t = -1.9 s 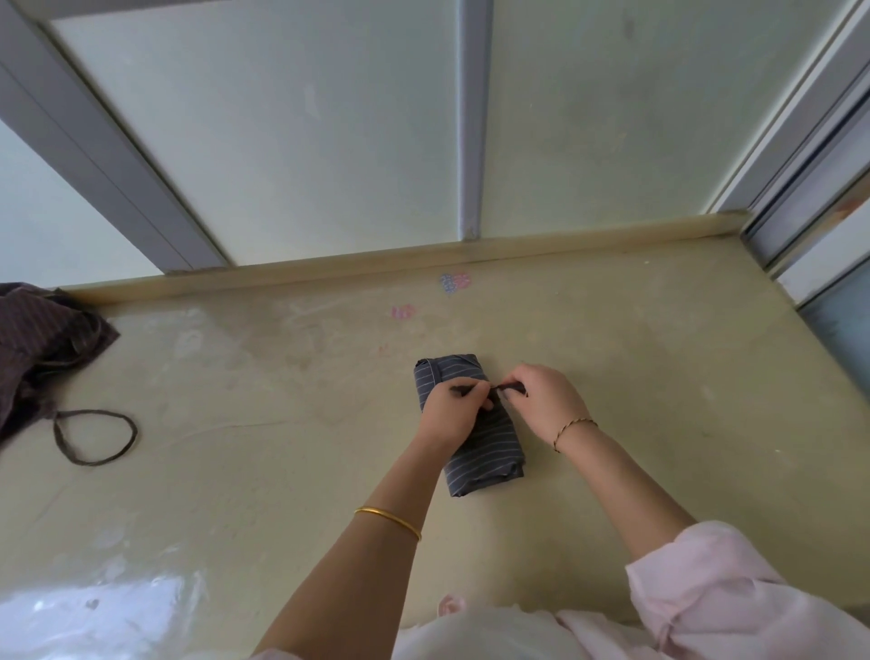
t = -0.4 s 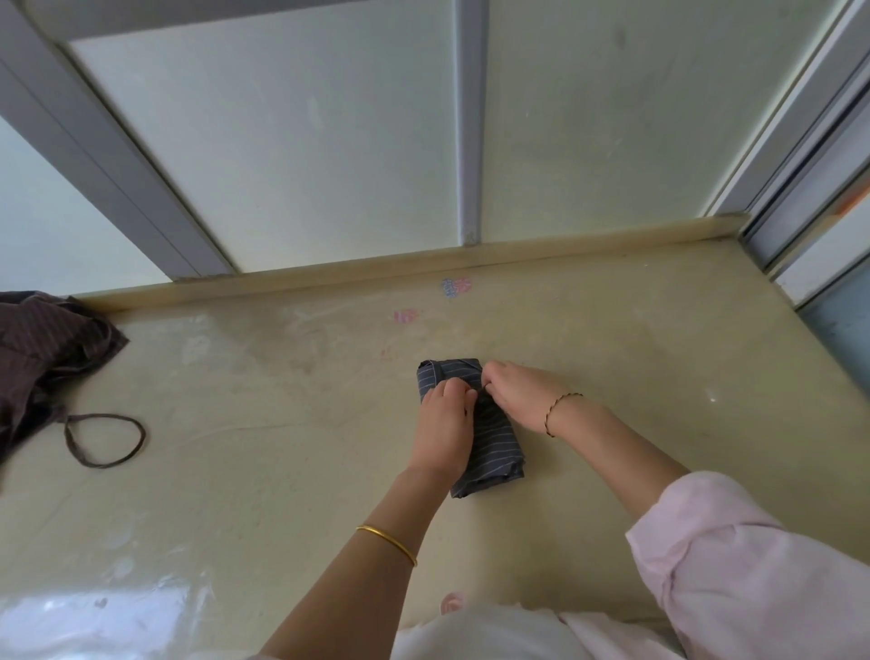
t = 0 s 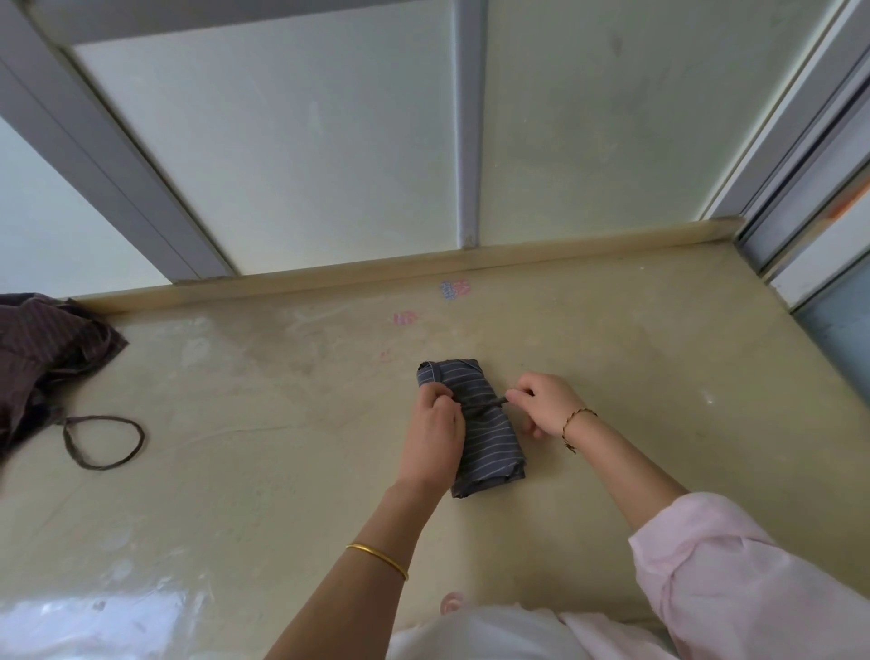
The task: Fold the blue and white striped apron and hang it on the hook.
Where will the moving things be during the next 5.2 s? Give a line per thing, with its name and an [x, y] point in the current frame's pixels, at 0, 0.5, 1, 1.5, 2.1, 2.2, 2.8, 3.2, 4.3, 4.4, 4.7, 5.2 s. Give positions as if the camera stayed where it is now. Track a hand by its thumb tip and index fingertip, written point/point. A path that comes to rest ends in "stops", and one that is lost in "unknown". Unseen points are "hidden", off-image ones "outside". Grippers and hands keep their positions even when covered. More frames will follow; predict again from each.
blue and white striped apron: [474, 426] [476, 428] [481, 427] [473, 427] [481, 430] [481, 430] [459, 427] [460, 403] outside outside outside outside
left hand: [457, 399]/[457, 410] [482, 396]/[486, 387] [491, 390]/[493, 391] [485, 393]/[475, 392] [470, 400]/[480, 390] [470, 397]/[471, 387] [448, 416]/[430, 404] [431, 368]/[414, 374] outside outside outside outside
right hand: [507, 388]/[518, 406] [501, 388]/[514, 400] [513, 385]/[487, 379] [500, 397]/[500, 399] [492, 397]/[477, 391] [488, 402]/[474, 394] [498, 399]/[491, 396] [454, 390]/[464, 360] outside outside outside outside

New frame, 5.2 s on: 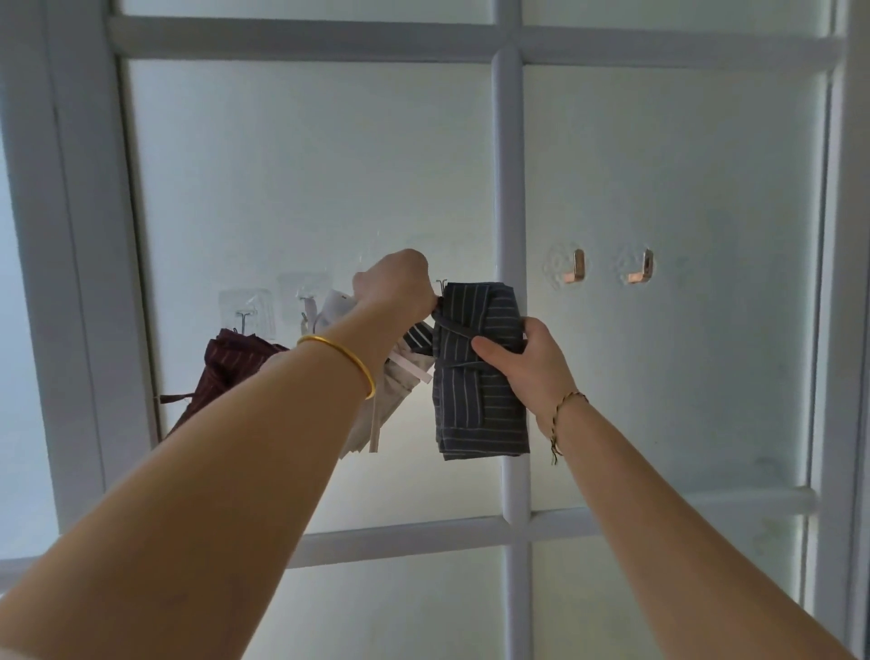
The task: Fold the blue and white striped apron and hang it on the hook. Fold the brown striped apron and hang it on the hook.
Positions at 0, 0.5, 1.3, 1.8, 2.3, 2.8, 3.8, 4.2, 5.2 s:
left hand: [426, 294]/[422, 294] [441, 373]/[434, 382] outside outside outside outside outside outside outside
right hand: [474, 332]/[497, 321] [504, 400]/[523, 365] outside outside outside outside outside outside outside

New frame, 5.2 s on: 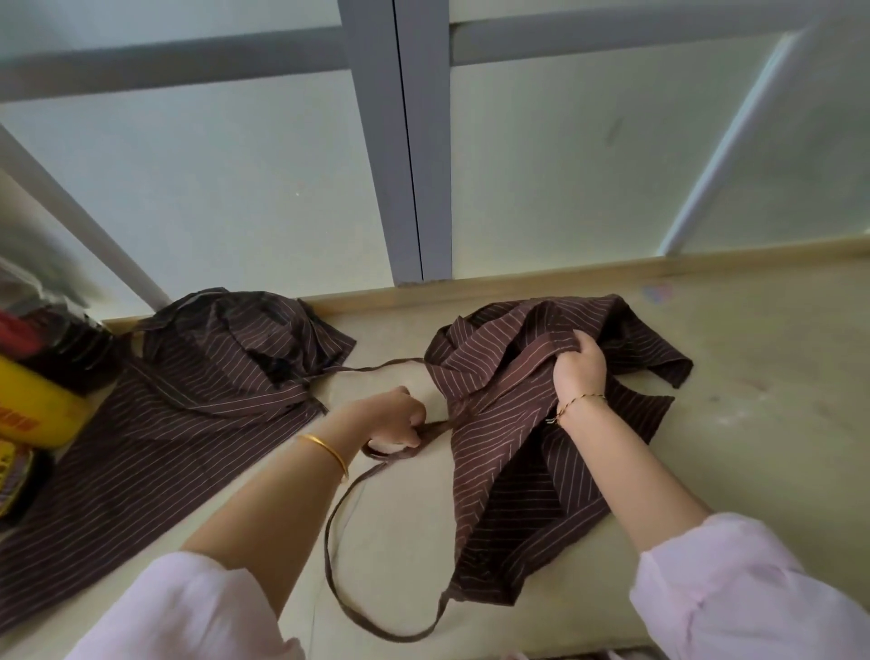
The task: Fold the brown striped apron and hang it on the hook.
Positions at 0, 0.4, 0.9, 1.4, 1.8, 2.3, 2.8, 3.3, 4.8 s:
brown striped apron: [530, 415] [542, 438] [616, 472] outside outside outside outside [728, 440] [674, 416]
left hand: [414, 438]/[413, 430] [459, 256]/[471, 246] [541, 365]/[551, 335] unknown
right hand: [569, 342]/[556, 325] [536, 416]/[521, 430] [634, 410]/[616, 426] outside outside outside outside outside [633, 286]/[624, 283]

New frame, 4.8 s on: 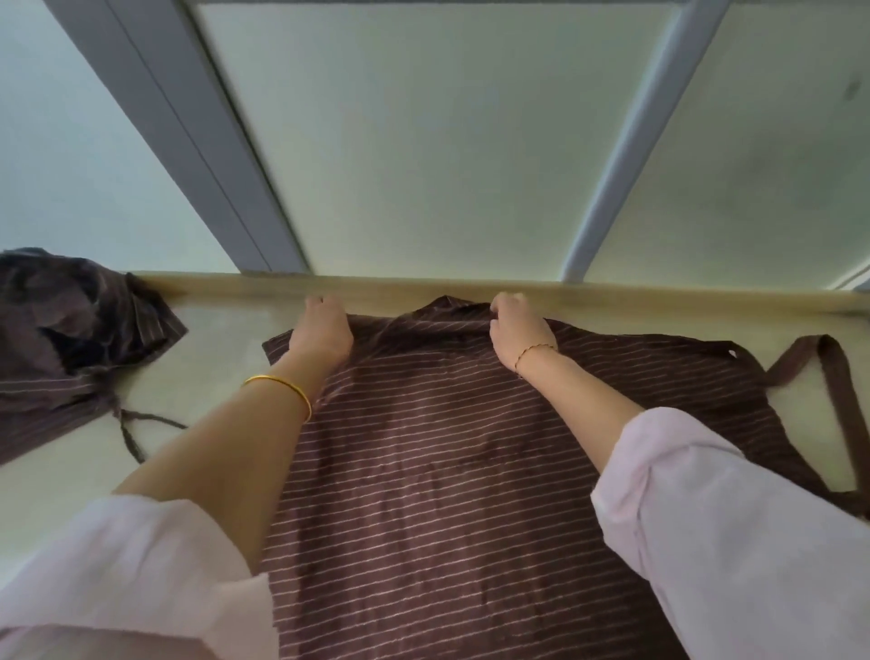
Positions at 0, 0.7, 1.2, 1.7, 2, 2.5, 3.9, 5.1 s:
brown striped apron: [476, 483] [481, 438] [468, 433] [479, 495] [479, 495] [502, 583] [527, 609] [490, 538]
left hand: [327, 327]/[330, 309] [422, 319]/[401, 303] [365, 245]/[360, 229] [408, 384]/[419, 375] [515, 560]/[514, 548] outside outside [407, 418]/[403, 390]
right hand: [496, 314]/[494, 308] [535, 282]/[546, 278] [507, 318]/[508, 308] [549, 425]/[540, 410] [603, 528]/[582, 518] outside outside [531, 472]/[546, 480]

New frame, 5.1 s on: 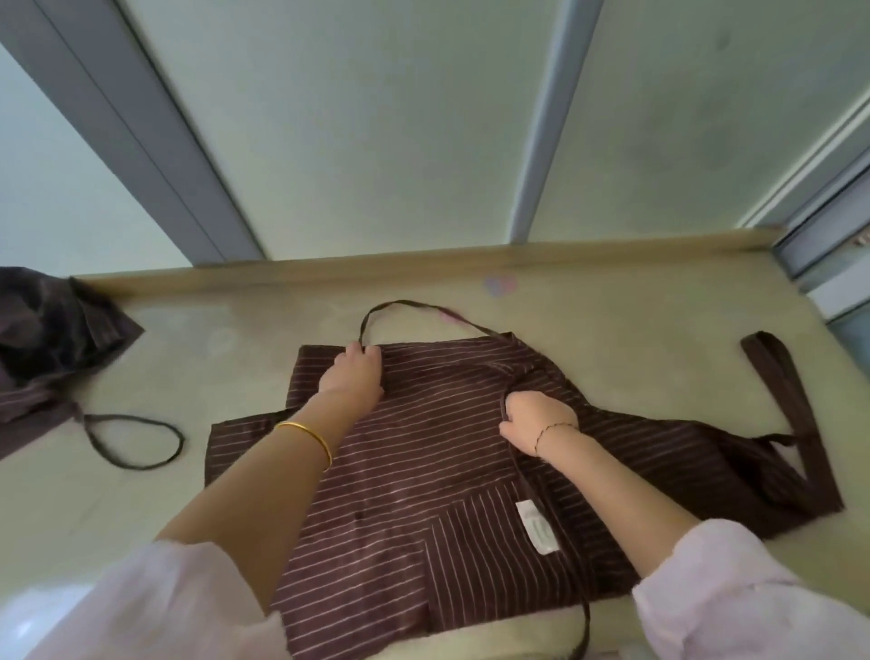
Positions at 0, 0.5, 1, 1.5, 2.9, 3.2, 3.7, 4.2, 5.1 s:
brown striped apron: [469, 483] [450, 481] [431, 486] [436, 455] [431, 417] [434, 422] [406, 439] [418, 445] [419, 439]
left hand: [379, 387]/[372, 362] [318, 361]/[329, 343] [268, 369]/[261, 369] [265, 384]/[234, 387] [271, 354]/[257, 356] [276, 390]/[251, 400] [219, 422]/[167, 415] [298, 335]/[301, 315] [346, 266]/[355, 237]
right hand: [500, 420]/[514, 426] [442, 340]/[439, 317] [407, 370]/[414, 361] [416, 350]/[422, 332] [444, 307]/[441, 302] [421, 338]/[413, 319] [414, 400]/[409, 372] [455, 373]/[455, 337] [453, 372]/[452, 333]

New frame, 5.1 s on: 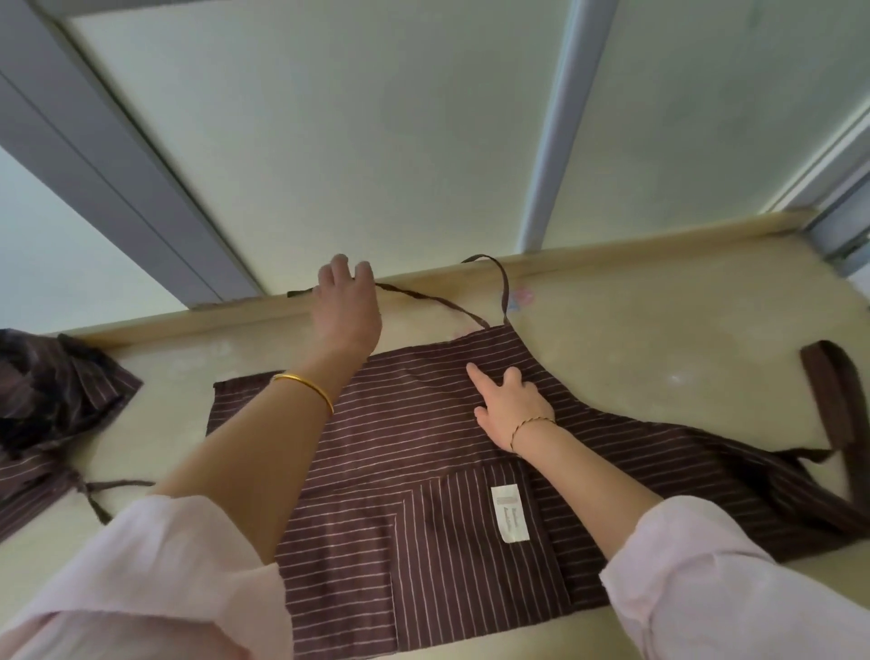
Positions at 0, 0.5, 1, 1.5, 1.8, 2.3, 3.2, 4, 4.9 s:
brown striped apron: [449, 476] [441, 476] [512, 492] [569, 497] [561, 501] [591, 501] [602, 502] [628, 503] [518, 495]
left hand: [353, 297]/[359, 265] [640, 425]/[642, 413] [805, 496]/[774, 469] [839, 555]/[820, 549] [861, 461]/[832, 449] [851, 439]/[849, 446] [837, 449]/[814, 430] [808, 427]/[797, 405] [637, 469]/[636, 462]
right hand: [478, 400]/[472, 357] [700, 461]/[687, 440] outside/[860, 459] outside [857, 442]/[855, 457] [858, 444]/outside outside outside [744, 458]/[736, 445]

